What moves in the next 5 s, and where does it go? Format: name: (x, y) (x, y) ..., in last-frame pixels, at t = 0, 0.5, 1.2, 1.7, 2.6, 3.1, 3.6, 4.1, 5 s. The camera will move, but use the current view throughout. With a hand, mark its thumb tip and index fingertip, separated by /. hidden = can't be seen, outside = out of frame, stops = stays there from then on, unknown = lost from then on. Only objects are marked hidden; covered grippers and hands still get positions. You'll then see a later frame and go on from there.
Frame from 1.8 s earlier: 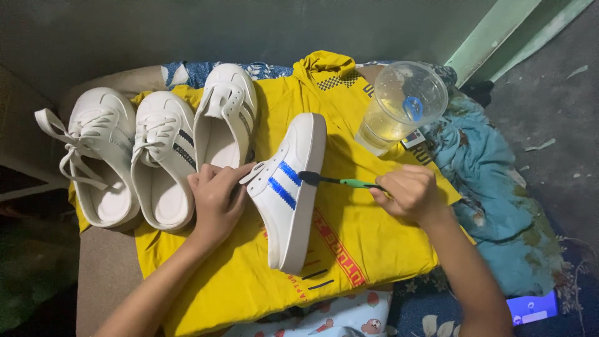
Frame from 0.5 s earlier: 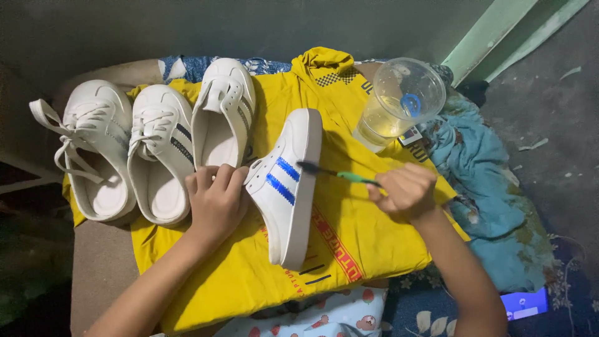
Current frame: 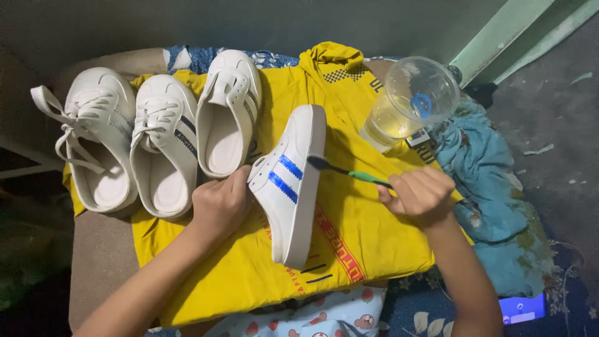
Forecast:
green and black toothbrush: (358, 175) (356, 175) (362, 171) (355, 178) (359, 174) (364, 173) (356, 182) (366, 164) (396, 83)
left hand: (245, 184)/(249, 172) (245, 186)/(247, 182) (236, 178)/(238, 181) (251, 189)/(252, 187) (260, 191)/(249, 184) (256, 181)/(247, 198) (255, 181)/(247, 200) (257, 183)/(247, 200) (256, 187)/(245, 197)
right hand: (377, 192)/(393, 184) (378, 192)/(388, 181) (379, 187)/(393, 180) (373, 193)/(385, 184) (377, 188)/(390, 180) (381, 186)/(394, 179) (377, 192)/(386, 185) (379, 175)/(391, 175) (421, 109)/(425, 128)

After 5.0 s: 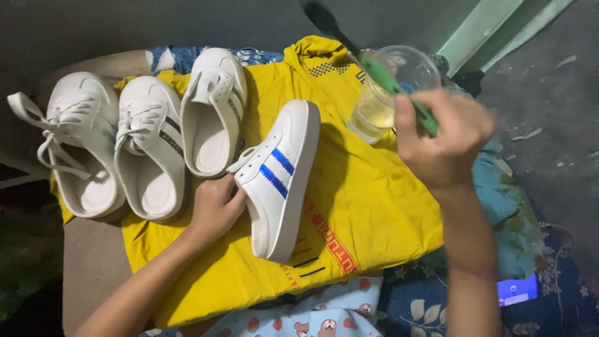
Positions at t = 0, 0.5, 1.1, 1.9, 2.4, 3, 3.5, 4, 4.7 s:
green and black toothbrush: (376, 71) (576, 5) (493, 82) (455, 71) (438, 75) (435, 70) (433, 75) (425, 69) (403, 60)
right hand: (402, 96)/(408, 114) (559, 43)/(577, 31) (515, 41)/(518, 63) (459, 5)/(481, 64) (441, 14)/(435, 67) (447, 35)/(454, 50) (456, 25)/(463, 46) (447, 8)/(451, 30) outside/(448, 31)

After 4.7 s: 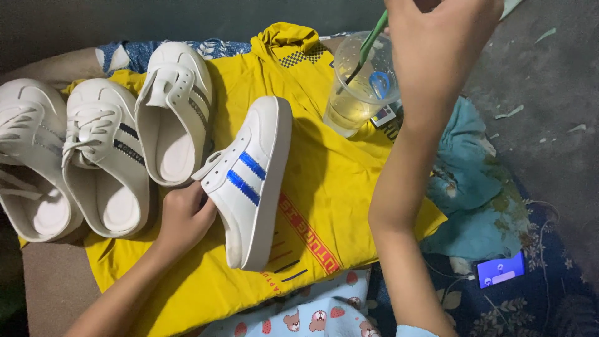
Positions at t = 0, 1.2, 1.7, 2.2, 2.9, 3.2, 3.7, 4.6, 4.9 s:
green and black toothbrush: (371, 42) hidden (382, 25) (387, 49) (374, 54) (364, 68) (363, 68) (405, 95) (424, 107)
left hand: (218, 185)/(205, 207) (218, 190)/(212, 195) (220, 189)/(216, 191) (220, 189)/(217, 190) (221, 187)/(215, 191) (221, 184)/(212, 191) (222, 183)/(214, 192) (224, 185)/(220, 184) (223, 182)/(217, 190)

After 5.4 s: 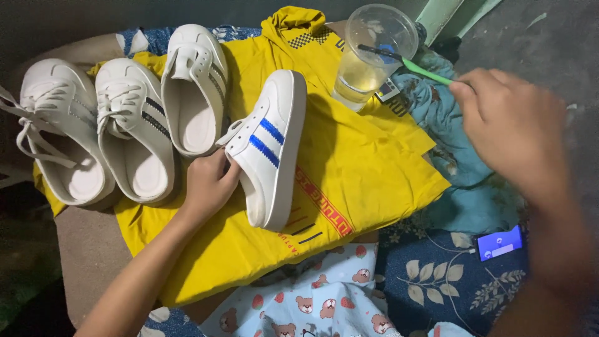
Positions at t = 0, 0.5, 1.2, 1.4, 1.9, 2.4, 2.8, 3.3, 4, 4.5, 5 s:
green and black toothbrush: (423, 72) (419, 79) (417, 92) (417, 87) (415, 86) (430, 80) (423, 87) (440, 80) (452, 86) (446, 91) (399, 86)
left hand: (240, 156)/(233, 166) (240, 155)/(235, 164) (239, 154)/(226, 119) (239, 154)/(223, 115) (237, 154)/(232, 158) stops
right hand: (456, 88)/(463, 89) (446, 101)/(444, 73) (432, 114)/(435, 91) (436, 118)/(438, 92) (434, 116)/(439, 91) (445, 117)/(442, 91) (443, 120)/(442, 94) (443, 119)/(452, 94) (449, 117)/(459, 88) (441, 122)/(448, 93) (413, 121)/(417, 97)

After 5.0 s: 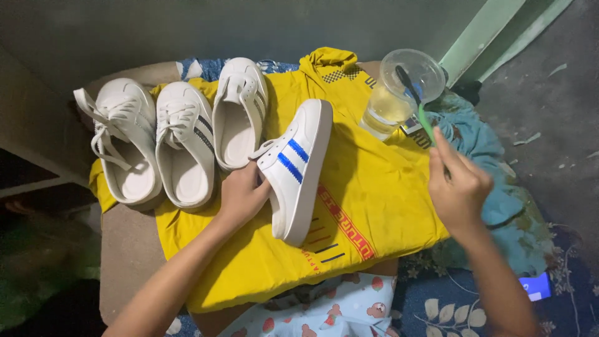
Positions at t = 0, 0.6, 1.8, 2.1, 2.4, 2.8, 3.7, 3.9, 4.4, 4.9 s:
green and black toothbrush: (425, 120) (434, 127) (350, 165) (348, 176) (352, 173) (361, 149) (352, 155) (361, 142) (362, 145) (364, 131)
left hand: (274, 172)/(263, 179) (273, 174)/(263, 178) (276, 176)/(263, 181) (273, 183)/(260, 179) (273, 186)/(259, 184) (276, 188)/(256, 195) (274, 190)/(270, 193) (271, 187)/(267, 191) (270, 175)/(261, 168) (266, 170)/(260, 144)
right hand: (438, 152)/(443, 131) (438, 158)/(441, 140) (371, 172)/(371, 164) (371, 175)/(365, 166) (376, 175)/(370, 165) (379, 163)/(376, 151) (372, 161)/(370, 156) (376, 154)/(375, 148) (375, 153)/(374, 148) (376, 149)/(378, 143)

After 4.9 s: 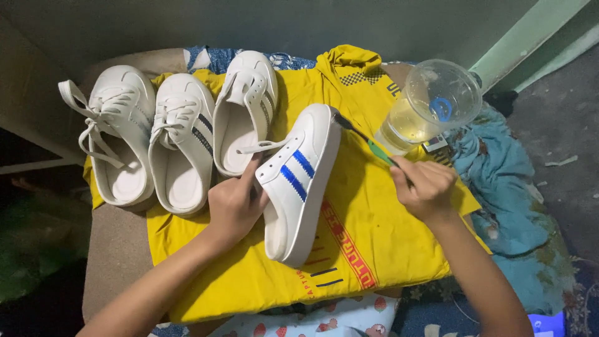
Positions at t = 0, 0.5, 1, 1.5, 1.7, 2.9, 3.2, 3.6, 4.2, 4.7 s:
green and black toothbrush: (377, 151) (372, 166) (374, 168) (364, 176) (366, 174) (376, 164) (371, 165) (379, 157) (368, 170) (364, 176)
left hand: (264, 183)/(259, 155) (265, 192)/(262, 194) (265, 192)/(261, 194) (277, 196)/(267, 192) (279, 197)/(266, 192) (276, 194)/(264, 194) (275, 194)/(263, 185) (274, 197)/(261, 177) (271, 190)/(250, 159) (267, 193)/(248, 142)
right hand: (389, 174)/(392, 165) (385, 180)/(388, 172) (389, 181)/(389, 167) (378, 192)/(380, 177) (381, 190)/(383, 177) (393, 183)/(392, 174) (387, 183)/(385, 175) (390, 175)/(391, 166) (384, 182)/(384, 177) (381, 188)/(380, 178)

